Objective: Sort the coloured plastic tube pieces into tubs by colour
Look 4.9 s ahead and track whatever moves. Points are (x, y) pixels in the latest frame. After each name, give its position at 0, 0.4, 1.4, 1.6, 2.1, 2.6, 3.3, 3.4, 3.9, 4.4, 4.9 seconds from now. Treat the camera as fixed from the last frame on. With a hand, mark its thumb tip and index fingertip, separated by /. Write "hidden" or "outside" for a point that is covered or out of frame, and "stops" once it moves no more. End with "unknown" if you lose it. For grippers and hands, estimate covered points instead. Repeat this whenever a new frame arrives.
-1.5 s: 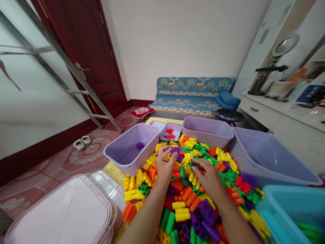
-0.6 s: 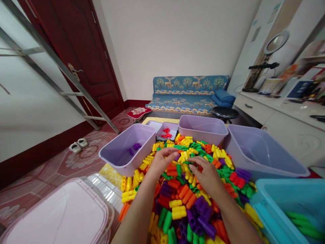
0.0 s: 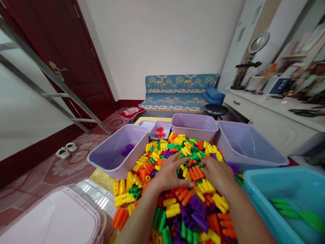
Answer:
green tube piece: (203, 165) (243, 144) hidden hidden hidden hidden hidden hidden hidden hidden hidden
left hand: (192, 184)/(189, 158) (187, 169)/(187, 159) (187, 171)/(185, 156) (188, 180)/(184, 152) (182, 169)/(184, 157) (181, 164)/(181, 157) (168, 157)/(174, 153) (170, 157)/(175, 154) (170, 167)/(179, 156) (176, 167)/(181, 152) (175, 165)/(178, 164)
right hand: (204, 167)/(201, 165) (242, 150)/(245, 148) (192, 158)/(194, 146) (188, 165)/(185, 150) (197, 166)/(190, 155) (194, 155)/(191, 155) (182, 170)/(179, 164) (179, 173)/(178, 164) (184, 163)/(182, 163) (190, 162)/(186, 153) (201, 159)/(198, 154)

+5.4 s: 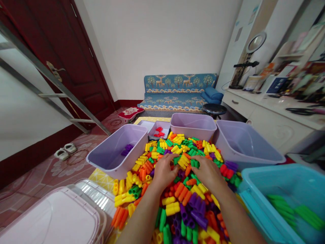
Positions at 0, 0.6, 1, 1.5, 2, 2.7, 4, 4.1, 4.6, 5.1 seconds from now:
short green tube piece: (195, 163) (190, 156) (189, 155) (245, 149) (296, 197) hidden hidden hidden hidden hidden
green tube piece: (176, 161) (172, 152) (171, 150) (173, 152) (172, 156) (173, 157) hidden hidden hidden hidden
purple tube piece: hidden hidden hidden hidden hidden hidden (183, 166) (185, 162) (165, 147) hidden
left hand: (176, 166)/(179, 156) (173, 156)/(167, 155) (173, 154)/(166, 155) (176, 156)/(171, 156) (175, 156)/(172, 155) (175, 159)/(171, 164) (180, 161)/(182, 159) (181, 162)/(183, 158) (169, 150)/(167, 148) (125, 149)/(128, 146)
right hand: (194, 166)/(190, 158) (188, 158)/(187, 152) (188, 157)/(187, 149) (244, 151)/(234, 148) (298, 170)/(281, 148) (187, 171)/(185, 164) (183, 169)/(179, 162) (183, 166)/(179, 159) (182, 161)/(180, 156) (182, 161)/(180, 157)

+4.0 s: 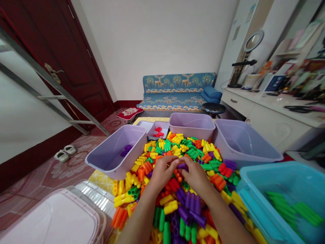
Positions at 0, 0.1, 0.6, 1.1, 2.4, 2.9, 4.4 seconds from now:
purple tube piece: (182, 166) (183, 162) (163, 147) hidden hidden hidden hidden
yellow tube piece: hidden hidden hidden hidden (179, 161) (225, 142) hidden
left hand: (178, 160)/(181, 158) (180, 162)/(182, 158) (167, 150)/(166, 148) (124, 150)/(126, 147) (176, 159)/(180, 155) (175, 160)/(179, 158) (175, 157)/(176, 157)
right hand: (182, 169)/(178, 162) (182, 165)/(178, 159) (181, 161)/(179, 156) (181, 160)/(179, 156) (180, 164)/(178, 156) (224, 147)/(226, 149) (186, 159)/(187, 153)

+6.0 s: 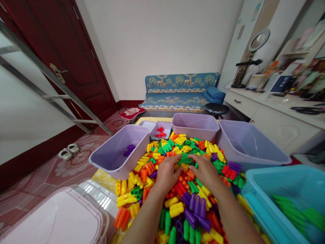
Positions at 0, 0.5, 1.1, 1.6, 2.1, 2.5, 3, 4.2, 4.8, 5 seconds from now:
long green tube piece: (186, 160) (181, 164) (293, 163) hidden hidden hidden hidden hidden hidden hidden
yellow tube piece: hidden hidden hidden (186, 167) (186, 163) (187, 161) (194, 155) hidden hidden hidden
yellow tube piece: hidden hidden hidden hidden hidden hidden hidden (189, 161) (264, 155) (235, 147)
left hand: (180, 168)/(182, 155) (178, 159)/(179, 154) (178, 166)/(176, 150) (176, 167)/(182, 162) (179, 169)/(180, 151) (178, 162)/(179, 155) (172, 157)/(175, 152) (181, 162)/(182, 159) (181, 164)/(181, 154) (175, 162)/(177, 152)
right hand: (191, 166)/(187, 157) (182, 167)/(179, 160) (287, 162)/(276, 151) (194, 155)/(196, 145) (185, 166)/(183, 163) (187, 163)/(186, 156) (193, 157)/(194, 151) (191, 162)/(190, 158) (220, 148)/(219, 144) (201, 160)/(202, 154)

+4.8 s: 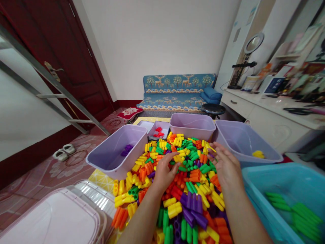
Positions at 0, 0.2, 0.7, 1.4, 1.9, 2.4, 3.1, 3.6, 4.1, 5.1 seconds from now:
yellow tube piece: (258, 155) (231, 147) stops
left hand: (179, 163)/(179, 154) (173, 161)/(175, 151) (180, 171)/(180, 155) (178, 168)/(181, 157) (178, 171)/(183, 155) (179, 171)/(183, 157) (208, 162)/(217, 151) (228, 150)/(235, 146) (228, 148)/(229, 138) (185, 167)/(186, 156)
right hand: (217, 147)/(215, 144) (198, 159)/(199, 153) (186, 168)/(186, 157) (181, 166)/(181, 161) (181, 167)/(182, 160) (181, 166)/(182, 160) (210, 155)/(215, 144) (214, 156)/(215, 147) (211, 153)/(216, 142) (192, 169)/(188, 165)

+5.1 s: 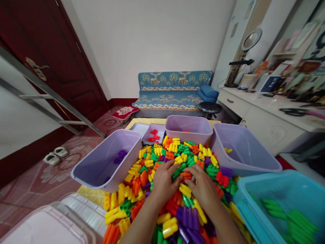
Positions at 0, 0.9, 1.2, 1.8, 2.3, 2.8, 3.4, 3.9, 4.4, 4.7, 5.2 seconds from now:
yellow tube piece: hidden (179, 159) (178, 162) (186, 164) hidden hidden hidden hidden hidden hidden hidden
green triple tube piece: hidden hidden hidden hidden hidden (186, 170) (240, 159) (304, 222) stops
left hand: (181, 177)/(181, 164) (176, 175)/(178, 165) (177, 177)/(177, 160) (175, 172)/(178, 163) (163, 165)/(164, 157) (178, 174)/(180, 162) (177, 174)/(181, 172) (177, 174)/(182, 172) (178, 174)/(181, 167) (181, 176)/(182, 165) (176, 170)/(179, 167)
right hand: (188, 178)/(184, 173) (183, 163)/(180, 155) (183, 171)/(176, 165) (188, 165)/(184, 161) (215, 157)/(232, 147) (184, 173)/(183, 170) (236, 163)/(237, 159) (216, 158)/(220, 150) (191, 175)/(183, 166) (182, 174)/(180, 164) (183, 174)/(179, 167)

